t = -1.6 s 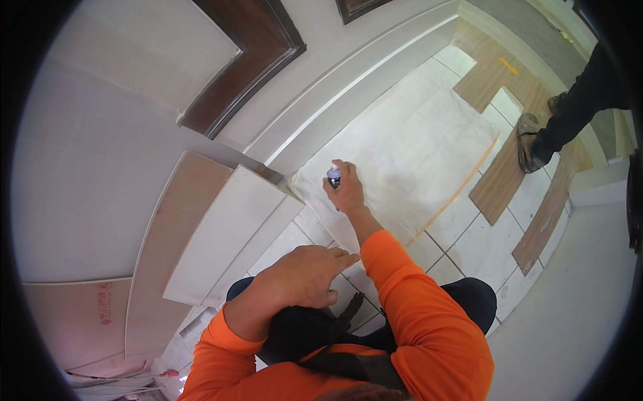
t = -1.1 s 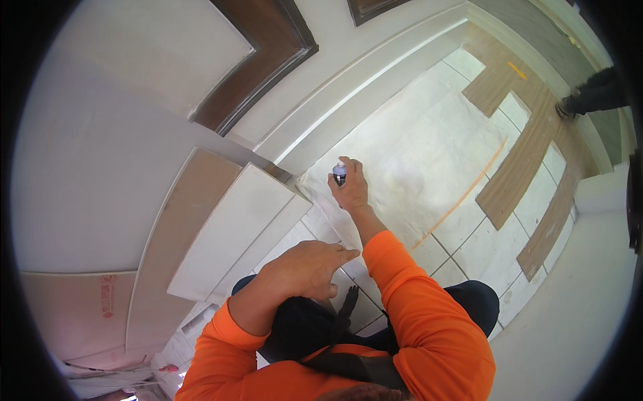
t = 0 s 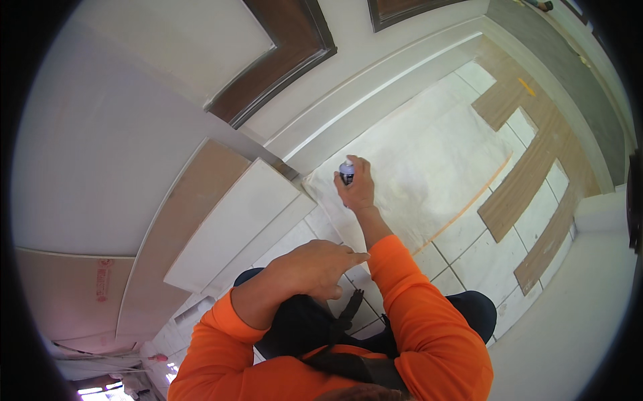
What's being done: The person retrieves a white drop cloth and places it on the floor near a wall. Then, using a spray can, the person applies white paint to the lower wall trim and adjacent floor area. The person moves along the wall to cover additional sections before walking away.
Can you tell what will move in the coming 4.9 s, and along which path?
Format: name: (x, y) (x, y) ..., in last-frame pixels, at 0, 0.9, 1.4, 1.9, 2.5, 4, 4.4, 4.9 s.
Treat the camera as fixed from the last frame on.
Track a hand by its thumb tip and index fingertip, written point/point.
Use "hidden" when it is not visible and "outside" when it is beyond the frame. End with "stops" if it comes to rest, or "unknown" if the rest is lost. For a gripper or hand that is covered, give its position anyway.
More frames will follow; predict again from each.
spray paint can: (347, 172) (325, 171) (359, 154) (323, 173) (350, 152) (367, 153) (302, 189) (300, 184)
left hand: (334, 291)/(361, 255) (333, 289)/(364, 254) (330, 289)/(362, 254) (331, 291)/(363, 256) (331, 290)/(363, 257) (340, 296)/(379, 267) (331, 298)/(368, 272) (330, 297)/(366, 273)
right hand: (338, 174)/(350, 155) (317, 175)/(324, 152) (349, 152)/(364, 134) (315, 175)/(322, 153) (339, 150)/(356, 130) (357, 136)/(368, 116) (294, 191)/(299, 167) (291, 186)/(297, 164)

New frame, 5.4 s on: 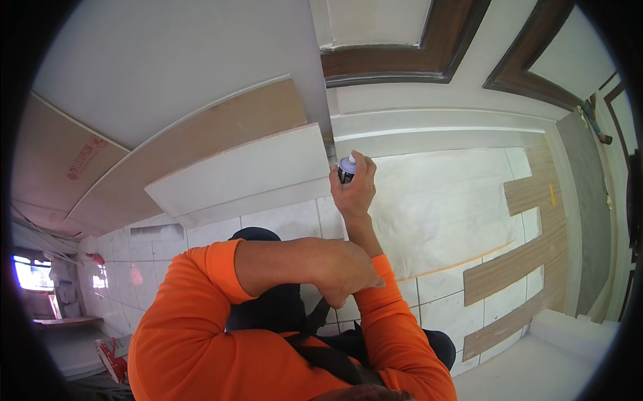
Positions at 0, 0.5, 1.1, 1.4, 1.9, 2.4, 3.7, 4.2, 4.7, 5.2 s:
spray paint can: (347, 169) (346, 172) (375, 162) (413, 165) (375, 163) (392, 177) (367, 182) (354, 189) (358, 194) (398, 195)
left hand: (335, 291)/(373, 281) (333, 295)/(372, 284) (333, 296)/(373, 282) (332, 293)/(374, 280) (333, 296)/(373, 281) (337, 298)/(375, 285) (332, 305)/(361, 292) (335, 299)/(367, 293) stops
right hand: (335, 168)/(354, 151) (336, 170)/(354, 154) (364, 159)/(388, 146) (402, 155)/(428, 149) (368, 160)/(388, 146) (382, 173)/(405, 161) (359, 181)/(377, 169) (348, 189)/(364, 175) (351, 195)/(366, 181) (390, 190)/(409, 184)

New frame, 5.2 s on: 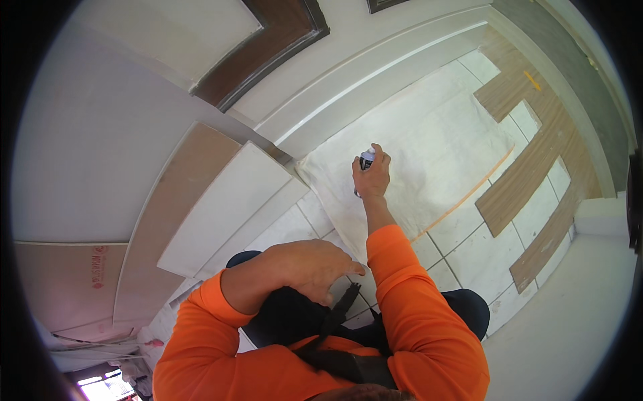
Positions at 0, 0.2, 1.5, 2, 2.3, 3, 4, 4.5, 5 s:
spray paint can: (367, 161) (345, 173) (502, 119) (600, 248) hidden hidden (228, 315) (216, 292) (192, 337)
white drop cloth: (410, 160) (410, 160) (410, 160) (410, 160) (410, 160) (410, 160) (410, 160) (395, 191) (435, 299)
left hand: (325, 294)/(360, 272) (328, 292)/(363, 272) (335, 240)/(346, 209) (301, 322)/(313, 284) (216, 378)/(215, 322) unknown
right hand: (356, 161)/(372, 145) (336, 175)/(347, 155) (506, 97)/(546, 121) unknown

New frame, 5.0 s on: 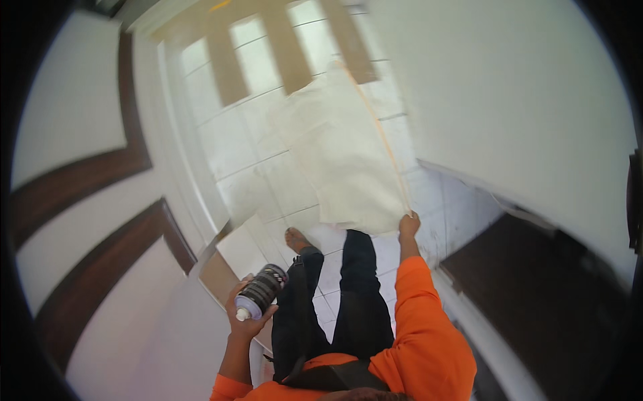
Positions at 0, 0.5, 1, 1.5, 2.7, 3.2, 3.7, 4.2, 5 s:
spray paint can: (261, 291) (287, 309) (381, 349) (383, 348) (266, 371) (300, 372) (297, 327) (295, 328) (292, 324)
white drop cloth: (347, 155) (390, 222) (438, 240) (433, 240) (308, 225) (317, 159) (303, 162) (267, 163) (267, 163)
white rectangular board: (249, 249) (249, 249) (249, 249) (249, 249) (249, 249) (249, 249) (249, 249) (263, 272) (267, 271)
left hand: (277, 308)/(248, 281) (297, 330)/(274, 298) (387, 363)/(378, 338) (393, 358)/(377, 340) (289, 375)/(251, 367) (323, 375)/(284, 368) (318, 328)/(281, 329) (313, 331)/(283, 332) (309, 327)/(282, 329)
right hand: (406, 214)/(407, 210) (447, 262)/(445, 260) (480, 272)/(476, 275) (477, 239)/(481, 235) (344, 225)/(339, 210) (392, 162)/(391, 138) (361, 177)/(355, 156) (252, 257)/(245, 256) (251, 254)/(249, 253)

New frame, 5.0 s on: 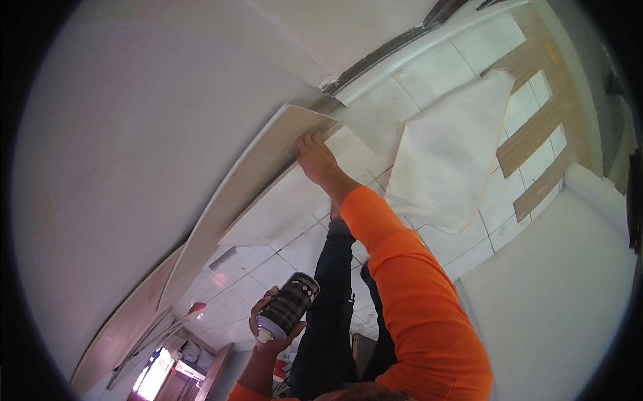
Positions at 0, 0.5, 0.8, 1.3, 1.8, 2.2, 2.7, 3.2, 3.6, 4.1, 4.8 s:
spray paint can: (288, 306) (291, 306) (293, 306) (295, 304) stops
white rectangular board: (296, 193) (306, 184) (307, 174) (302, 170) (302, 167) (302, 167) (302, 164) (305, 163) (305, 163) (307, 162) (301, 160)
left hand: (306, 329)/(268, 298) (309, 329)/(272, 297) (309, 331)/(273, 295) (310, 331)/(274, 294) (315, 326)/(282, 288) (315, 327)/(282, 289) (314, 327)/(281, 290) (309, 328)/(277, 292) unknown
right hand: (307, 159)/(305, 152) (326, 154)/(321, 151) (325, 143)/(321, 142) (328, 137)/(321, 132) (319, 136)/(317, 130) (317, 135)/(314, 130) (318, 131)/(313, 124) (315, 132)/(310, 126) (315, 133)/(311, 128) stops

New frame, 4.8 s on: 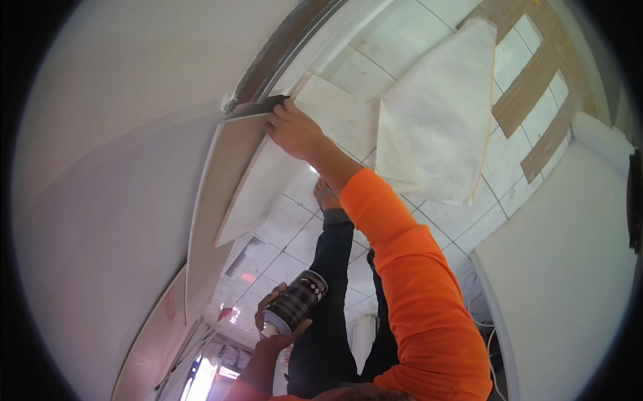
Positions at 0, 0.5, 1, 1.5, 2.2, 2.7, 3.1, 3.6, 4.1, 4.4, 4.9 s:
spray paint can: (294, 302) (294, 301) (293, 302) (307, 306) outside outside hidden hidden hidden hidden outside
white rectangular board: (278, 160) (278, 161) (277, 161) (269, 171) stops
left hand: (311, 325)/(275, 293) (310, 324)/(274, 293) (309, 325)/(273, 293) (322, 331)/(288, 298) outside outside unknown
right hand: (280, 132)/(276, 129) (278, 132)/(275, 128) (278, 136)/(271, 128) (372, 219)/(373, 204) (441, 331)/(446, 324) (535, 297)/(537, 287) (571, 266)/(571, 258) (622, 188)/(619, 184) (627, 159)/(622, 155) (621, 147)/(617, 139) (595, 69)/(585, 54)

